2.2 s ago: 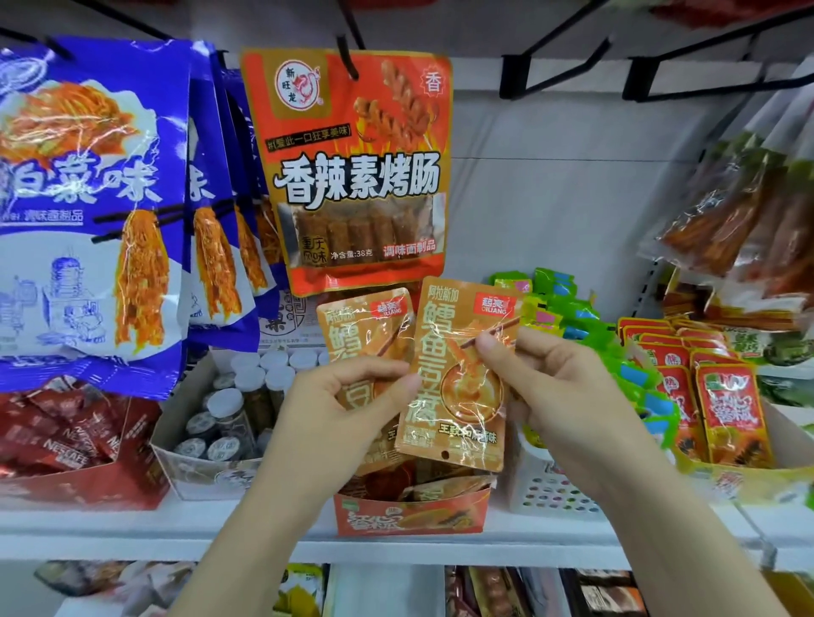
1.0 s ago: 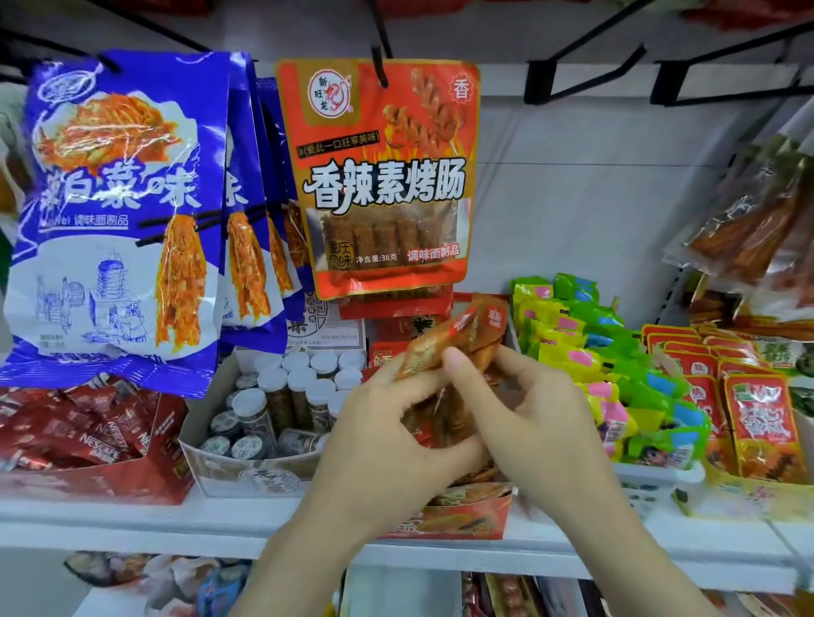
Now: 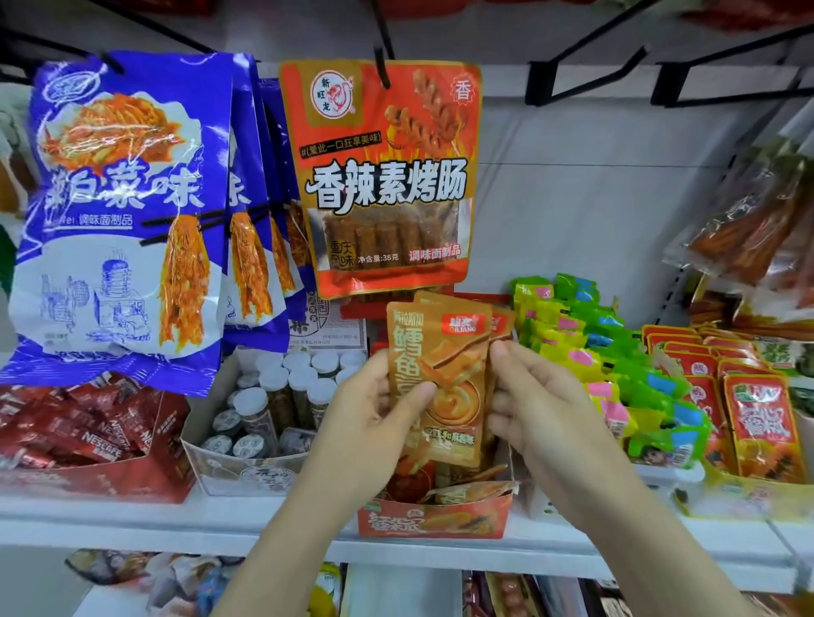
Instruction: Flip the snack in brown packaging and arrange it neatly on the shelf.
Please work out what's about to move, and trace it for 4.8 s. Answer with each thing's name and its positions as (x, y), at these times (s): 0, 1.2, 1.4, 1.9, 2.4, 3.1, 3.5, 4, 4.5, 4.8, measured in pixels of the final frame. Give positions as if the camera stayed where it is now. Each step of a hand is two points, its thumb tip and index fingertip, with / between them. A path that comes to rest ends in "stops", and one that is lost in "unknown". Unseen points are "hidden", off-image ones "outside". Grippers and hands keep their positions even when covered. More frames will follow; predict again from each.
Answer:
brown snack packet: (448, 382) (465, 467) (462, 468) (454, 478) (463, 488) (465, 488) (464, 477) (464, 477) (464, 477) hidden
brown snack packet: (436, 382) (456, 473) (455, 473) (449, 484) (459, 494) (463, 494) (464, 488) (464, 488) (464, 488) hidden
brown snack packet: hidden (458, 428) (458, 428) (458, 428) (458, 428) (458, 428) (465, 418) (463, 411) (474, 379) (504, 378)
left hand: (434, 382)/(443, 361) (422, 494)/(429, 480) (427, 493)/(429, 487) (431, 499)/(410, 460) (436, 497)/(435, 476) (455, 497)/(463, 467) (449, 494)/(449, 462) (443, 481)/(444, 457) (432, 453)/(439, 441) (408, 410)/(413, 398)
right hand: (488, 341)/(448, 357) (498, 472)/(486, 457) (494, 469)/(481, 456) (492, 468)/(452, 450) (514, 485)/(478, 468) (489, 412)/(466, 394) (492, 401)/(480, 384) (452, 413)/(464, 389) (489, 335)/(494, 326) (526, 324)/(531, 315)

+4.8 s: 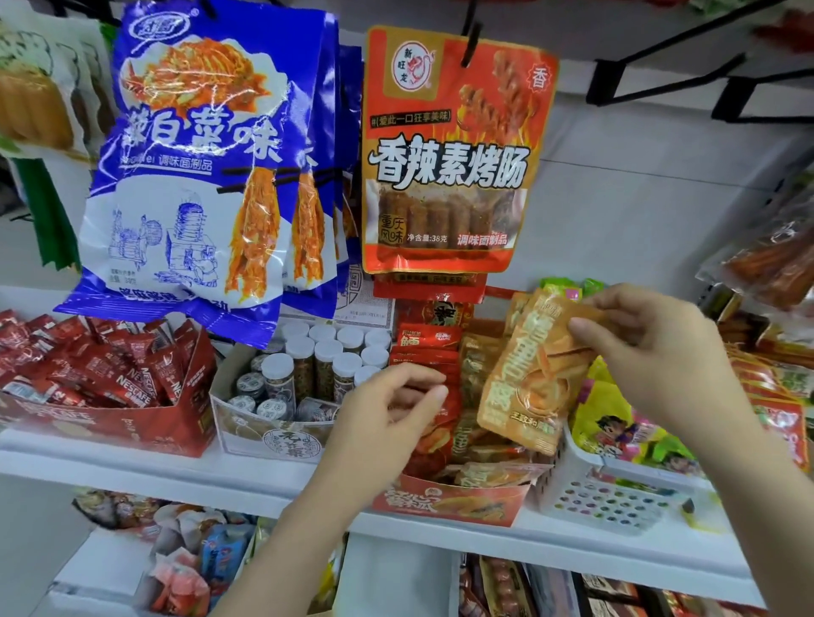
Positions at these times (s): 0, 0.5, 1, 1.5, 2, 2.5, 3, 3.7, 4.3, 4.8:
brown snack packet: (541, 370) (583, 344) (623, 333) (572, 356) (572, 353) (524, 376) (534, 382) (487, 337) (485, 358) (493, 345)
brown snack packet: (521, 343) (570, 316) (603, 305) (560, 332) hidden hidden hidden (466, 318) (530, 367) (526, 349)
left hand: (441, 390)/(448, 379) (518, 420)/(500, 379) (501, 450)/(506, 441) (504, 469)/(511, 435) (464, 473)/(508, 449) (490, 505)/(483, 447) (474, 480)/(473, 451) (462, 348)/(462, 337) (467, 347)/(465, 339) (505, 370)/(475, 293)
right hand: (569, 320)/(576, 312) (634, 309)/(644, 306) (680, 299)/(690, 297) (623, 323)/(626, 315) (625, 320)/(629, 311) (558, 344)/(559, 336) (565, 351)/(570, 345) (523, 307)/(503, 299) (499, 357)/(501, 332) (515, 330)/(488, 349)

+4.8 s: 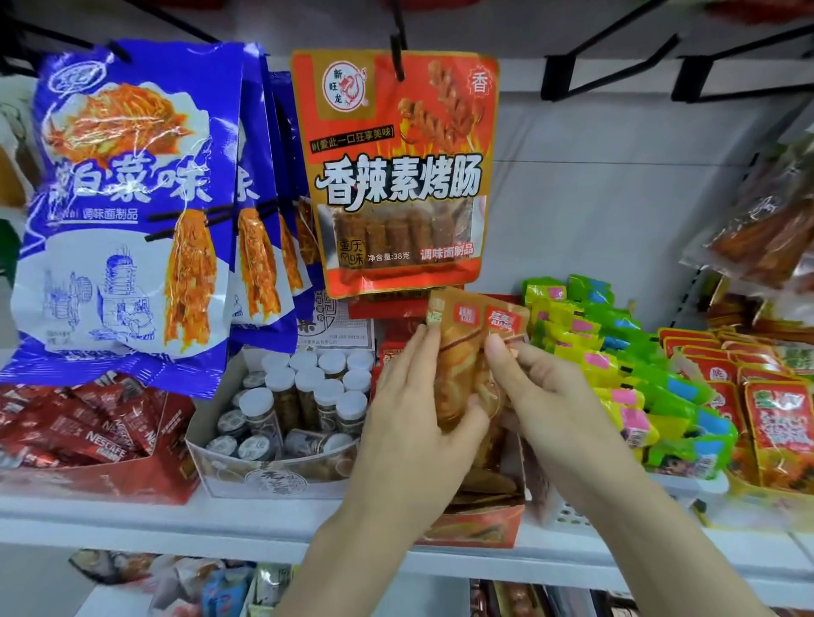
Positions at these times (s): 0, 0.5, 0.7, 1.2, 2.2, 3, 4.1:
brown snack packet: (463, 363) (394, 366) (408, 366) (437, 356) (486, 423) (473, 463) hidden
brown snack packet: (499, 363) (514, 354) (498, 374) (477, 381) (607, 311) (507, 369) (486, 371)
left hand: (479, 387)/(442, 308) (393, 353)/(383, 332) (412, 360)/(382, 315) (451, 361)/(458, 349) (477, 427)/(473, 425) (439, 386)/(462, 396) (450, 390)/(450, 382)
right hand: (484, 344)/(461, 365) (534, 309)/(518, 344) (508, 327)/(494, 363) (495, 343)/(466, 351) (626, 284)/(603, 316) (525, 329)/(531, 340) (516, 337)/(491, 327)

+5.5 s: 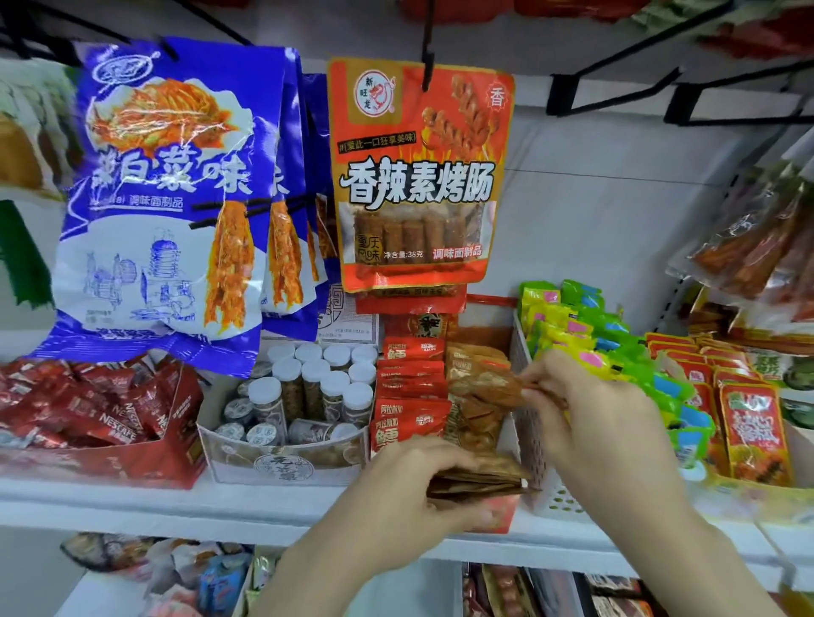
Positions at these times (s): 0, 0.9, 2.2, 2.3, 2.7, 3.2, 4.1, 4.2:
brown snack packet: (490, 394) (480, 453) hidden hidden hidden hidden hidden hidden
brown snack packet: hidden (470, 384) (491, 367) (477, 357) (462, 394) (469, 372) (484, 378) (476, 411)
left hand: (498, 510)/(488, 457) (494, 497)/(472, 460) (451, 395)/(475, 391) (396, 353)/(473, 370) (450, 391)/(455, 374) (393, 346)/(483, 384) (491, 459)/(482, 441) (486, 458)/(479, 443)
right hand: (520, 392)/(520, 381) (495, 399)/(484, 383) (534, 304)/(526, 294) (526, 303)/(518, 295) (526, 283)/(489, 307) (526, 324)/(498, 314) (515, 366)/(504, 357) (501, 390)/(485, 381)

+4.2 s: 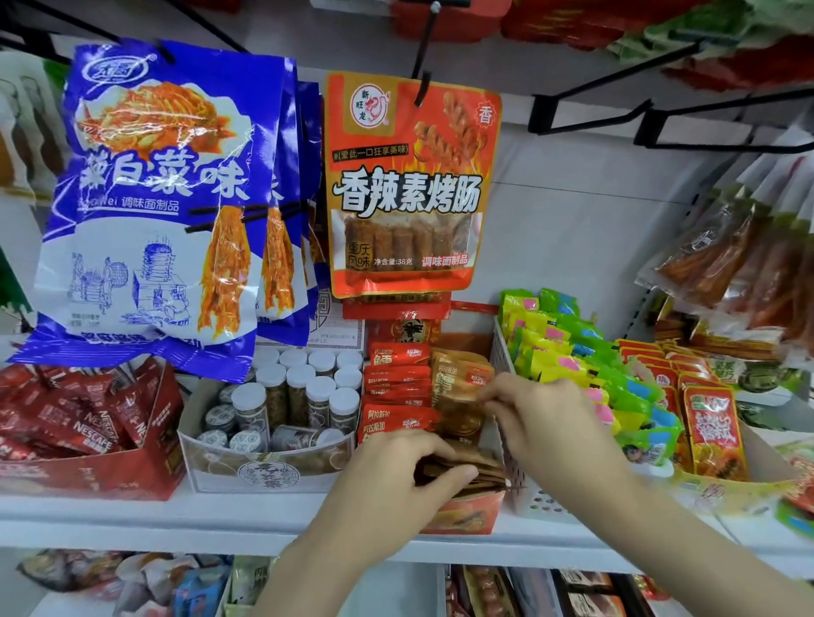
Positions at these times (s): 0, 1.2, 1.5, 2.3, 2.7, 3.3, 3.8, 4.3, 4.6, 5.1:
brown snack packet: (463, 415) (467, 448) hidden hidden hidden hidden hidden hidden hidden hidden
brown snack packet: (460, 377) (461, 386) (495, 349) (479, 394) (453, 394) (499, 429) (474, 372) (469, 409) (468, 434) (466, 444)
left hand: (473, 460)/(466, 446) (462, 455)/(462, 426) (439, 407)/(420, 384) (457, 402)/(477, 389) (441, 402)/(439, 388) (473, 428)/(479, 410) (413, 381)/(430, 382) (488, 469)/(484, 440) (482, 462)/(460, 400) (467, 460)/(464, 416)
right hand: (487, 394)/(471, 386) (480, 365)/(479, 356) (525, 299)/(528, 296) (513, 307)/(483, 306) (502, 346)/(491, 325) (509, 332)/(513, 335) (511, 333)/(500, 324) (492, 400)/(487, 392) (495, 433)/(476, 435) (487, 372)/(472, 363)

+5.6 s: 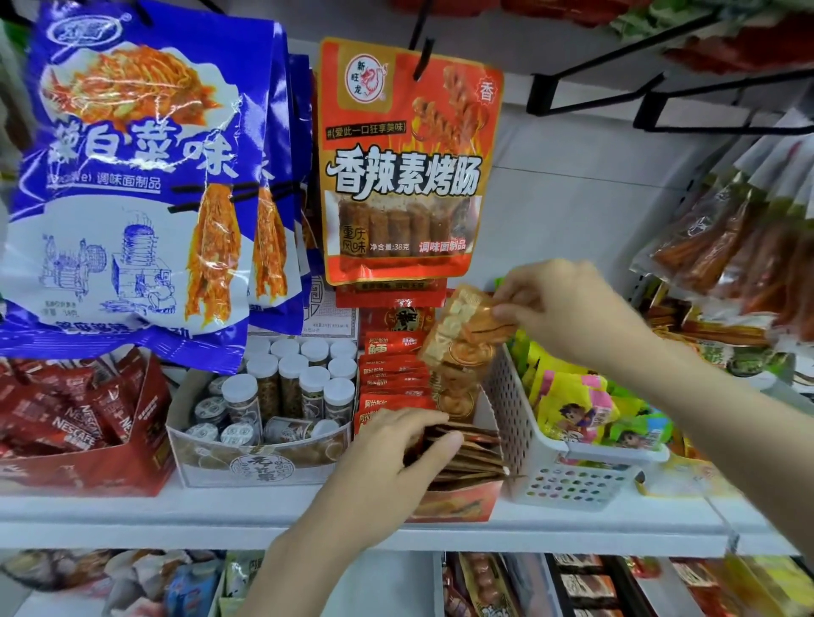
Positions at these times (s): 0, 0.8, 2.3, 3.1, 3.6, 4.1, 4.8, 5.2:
brown snack packet: (466, 336) (477, 359) (474, 389) (464, 407) (462, 423) hidden hidden hidden
brown snack packet: hidden hidden hidden (457, 362) (452, 372) (500, 352) (468, 356) (467, 376)
left hand: (461, 433)/(459, 410) (405, 350)/(479, 389) (452, 394)/(439, 387) (495, 463)/(460, 378) (485, 458)/(460, 394) (454, 398)/(424, 369) (386, 351)/(465, 374) (443, 396)/(442, 377)
right hand: (493, 309)/(494, 307) (535, 306)/(506, 307) (505, 358)/(507, 337) (488, 406)/(466, 410) (473, 359)/(463, 341) (519, 302)/(522, 291) (524, 306)/(496, 308) (513, 304)/(490, 324)

